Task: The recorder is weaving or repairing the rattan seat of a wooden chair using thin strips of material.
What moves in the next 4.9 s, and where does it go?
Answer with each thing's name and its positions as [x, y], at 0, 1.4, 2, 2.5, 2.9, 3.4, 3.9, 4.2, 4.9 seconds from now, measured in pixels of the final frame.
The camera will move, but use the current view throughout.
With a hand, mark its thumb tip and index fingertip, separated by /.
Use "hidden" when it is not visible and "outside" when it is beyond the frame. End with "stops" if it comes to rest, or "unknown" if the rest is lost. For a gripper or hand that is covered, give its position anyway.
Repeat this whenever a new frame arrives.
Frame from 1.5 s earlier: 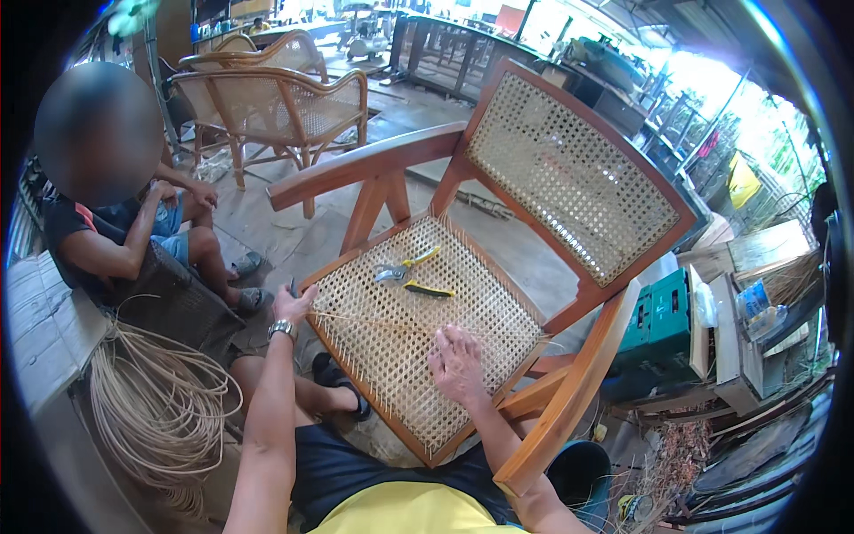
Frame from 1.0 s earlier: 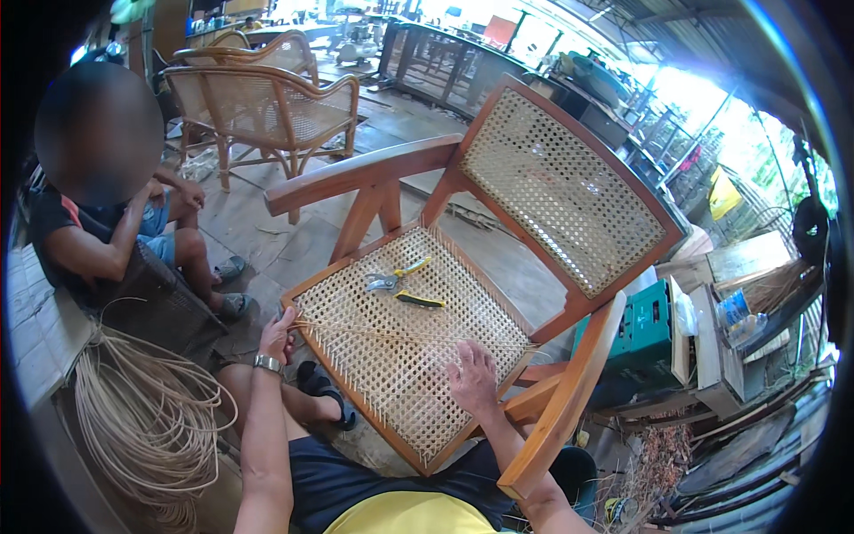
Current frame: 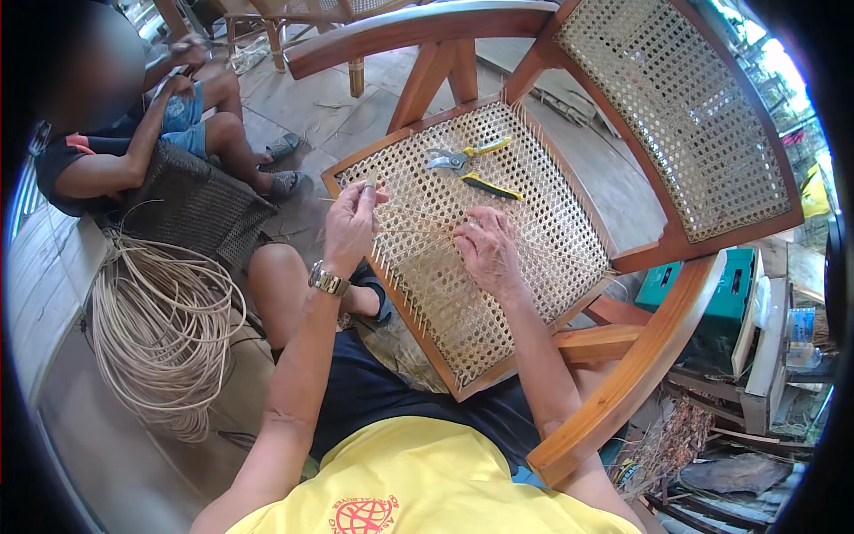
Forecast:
small metal knife blade: [366, 198] hidden hidden hidden [421, 212] hidden hidden hidden hidden
thin rattan strip: [419, 218] [489, 235] [471, 240] [400, 209] [491, 228] [474, 230] [473, 233] [468, 232] [428, 220]
left hand: [370, 187]/[380, 185] [462, 243]/[458, 242] [472, 235]/[446, 246] [341, 191]/[328, 195] [413, 210]/[403, 215] [443, 234]/[436, 233] [444, 240]/[441, 237] [448, 240]/[437, 242] [393, 225]/[377, 217]
right hand: [460, 241]/[462, 230] [508, 223]/[515, 225] [477, 235]/[487, 237] [455, 231]/[464, 227] [493, 195]/[487, 195] [491, 225]/[494, 232] [488, 221]/[492, 221] [486, 220]/[488, 222] [471, 225]/[473, 226]

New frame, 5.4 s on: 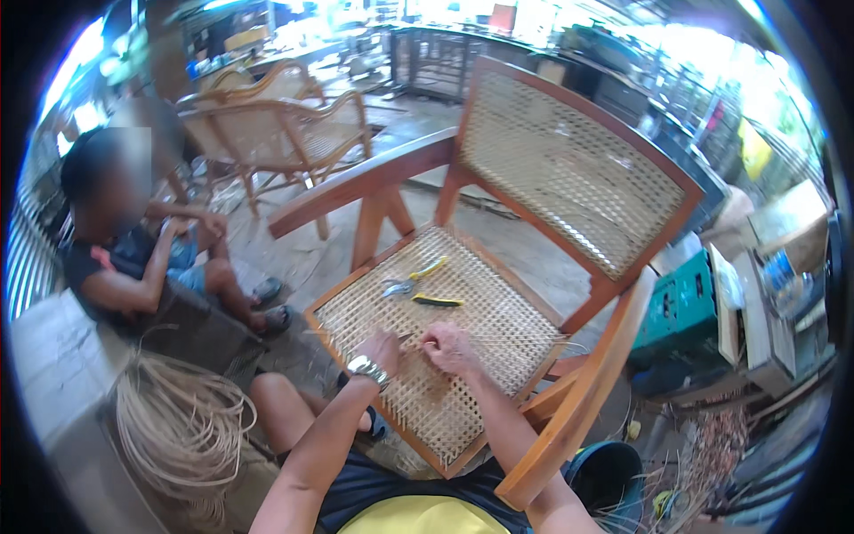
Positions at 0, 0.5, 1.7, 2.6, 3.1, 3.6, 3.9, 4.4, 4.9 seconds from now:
small metal knife blade: [403, 338] [358, 332] [428, 181] [451, 115] [459, 92] [540, 102] [442, 109] [630, 348] outside
thin rattan strip: [412, 347] [389, 340] [380, 337] stops
left hand: [397, 350]/[390, 349] [363, 343]/[346, 339] [457, 209]/[421, 155] [347, 154]/[338, 140] [452, 108]/[451, 74] [527, 119]/[511, 112] [434, 134]/[425, 119] [611, 362]/[617, 347] outside
right hand: [427, 341]/[428, 341] [422, 348]/[425, 345] [609, 442]/[607, 434] [495, 315]/[498, 301] [497, 325]/[500, 312] [498, 320]/[502, 307] [490, 325]/[496, 310] [522, 320]/[527, 313] [541, 319]/[541, 314]

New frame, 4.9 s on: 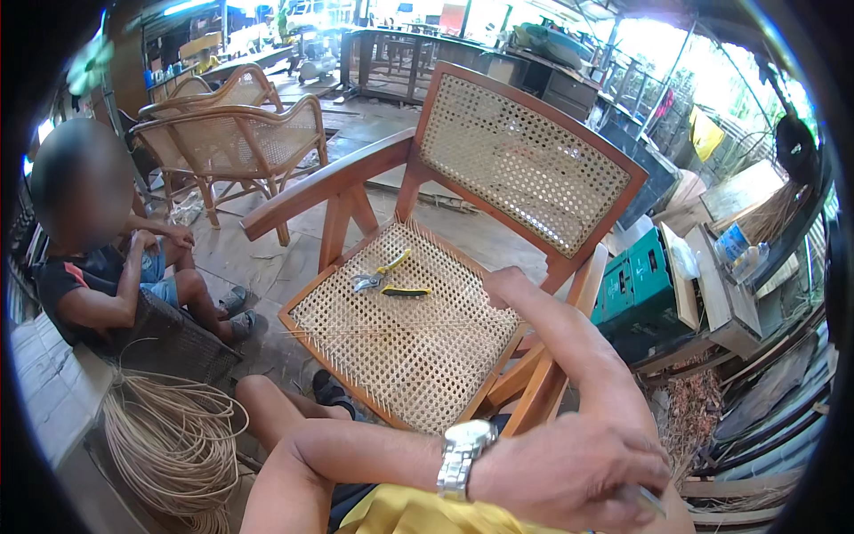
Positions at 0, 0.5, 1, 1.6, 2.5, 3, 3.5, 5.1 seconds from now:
small metal knife blade: [649, 499] [371, 312] hidden hidden hidden hidden [302, 344] [368, 343]
thin rattan strip: [354, 330] [354, 330] [354, 330] [354, 330] [354, 330] [354, 330] [354, 330] [382, 335]
left hand: [635, 519]/[661, 485] [388, 318]/[380, 308] [294, 339]/[316, 344] [310, 345]/[319, 361] [311, 351]/[327, 364] [331, 359]/[337, 371] [313, 339]/[302, 337] [358, 342]/[353, 347]
right hand: [502, 301]/[501, 297] [480, 306]/[483, 296] [470, 308]/[469, 296] [487, 295]/[485, 283] [492, 64]/[519, 50] [435, 347]/[416, 322] [522, 454]/[513, 450] [401, 321]/[403, 325]

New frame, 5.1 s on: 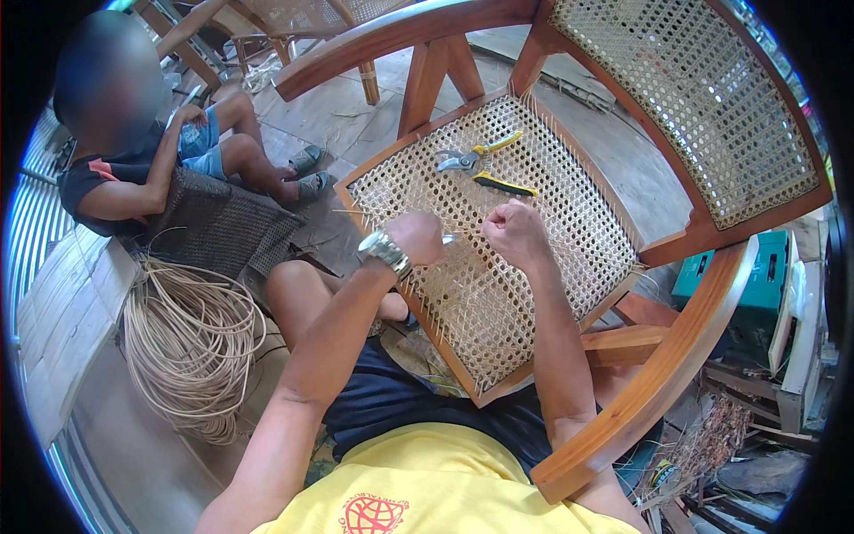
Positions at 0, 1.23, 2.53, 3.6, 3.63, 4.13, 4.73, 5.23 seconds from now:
small metal knife blade: [447, 239] hidden hidden [429, 238] [432, 236] hidden hidden hidden
thin rattan strip: [467, 232] hidden [420, 229] [447, 228] [447, 227] [461, 234] [429, 228] [390, 217]
left hand: [434, 236]/[427, 240] [456, 246]/[436, 240] [375, 227]/[366, 226] [427, 234]/[414, 243] [428, 235]/[414, 243] [441, 242]/[435, 241] [398, 224]/[375, 231] [349, 189]/[336, 197]
right hand: [494, 223]/[496, 228] [467, 234]/[481, 231] [464, 238]/[466, 230] [476, 219]/[477, 225] [475, 220]/[477, 226] [469, 222]/[475, 225] [466, 236]/[465, 232] [430, 216]/[430, 210]

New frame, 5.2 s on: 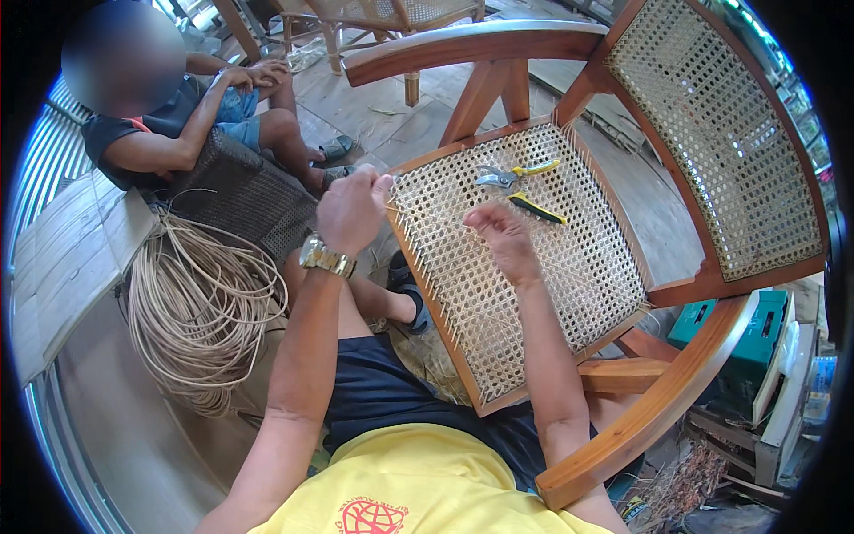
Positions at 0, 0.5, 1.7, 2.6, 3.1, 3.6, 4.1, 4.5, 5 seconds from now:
small metal knife blade: hidden [457, 240] hidden [435, 214] [383, 204] [438, 228] [409, 209] [436, 235] [444, 234]
thin rattan strip: [430, 218] [469, 230] [450, 235] [447, 233] [425, 212] [449, 224] [430, 230] [451, 231] [465, 232]
left hand: [393, 183]/[377, 189] [451, 239]/[438, 240] [421, 220]/[398, 221] [434, 229]/[422, 226] [397, 210]/[386, 214] [428, 227]/[415, 230] [399, 212]/[388, 217] [424, 238]/[417, 238] [430, 232]/[419, 234]
right hand: [466, 224]/[467, 218] [489, 227]/[495, 229] [481, 241]/[482, 240] [463, 232]/[464, 222] [474, 203]/[476, 202] [460, 228]/[468, 221] [449, 231]/[454, 227] [464, 221]/[470, 221] [485, 227]/[490, 229]

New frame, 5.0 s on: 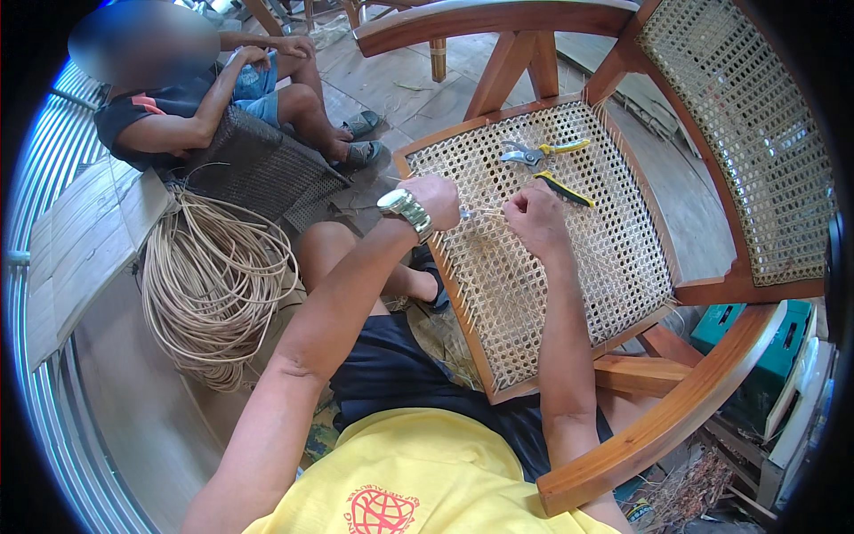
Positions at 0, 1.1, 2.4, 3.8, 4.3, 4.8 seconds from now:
small metal knife blade: [464, 212] [465, 214] [453, 204] [388, 172] [448, 189] [420, 172]
thin rattan strip: [486, 211] [466, 217] [461, 202] [448, 205] [454, 213] [442, 204]
left hand: [450, 210]/[439, 212] [472, 211]/[448, 223] [444, 209]/[430, 204] [405, 179]/[383, 181] [455, 211]/[429, 207] [414, 185]/[405, 177]
right hand: [507, 206]/[513, 209] [484, 212]/[486, 212] [480, 200]/[489, 205] [480, 226]/[477, 201] [484, 232]/[491, 207] [465, 209]/[467, 197]

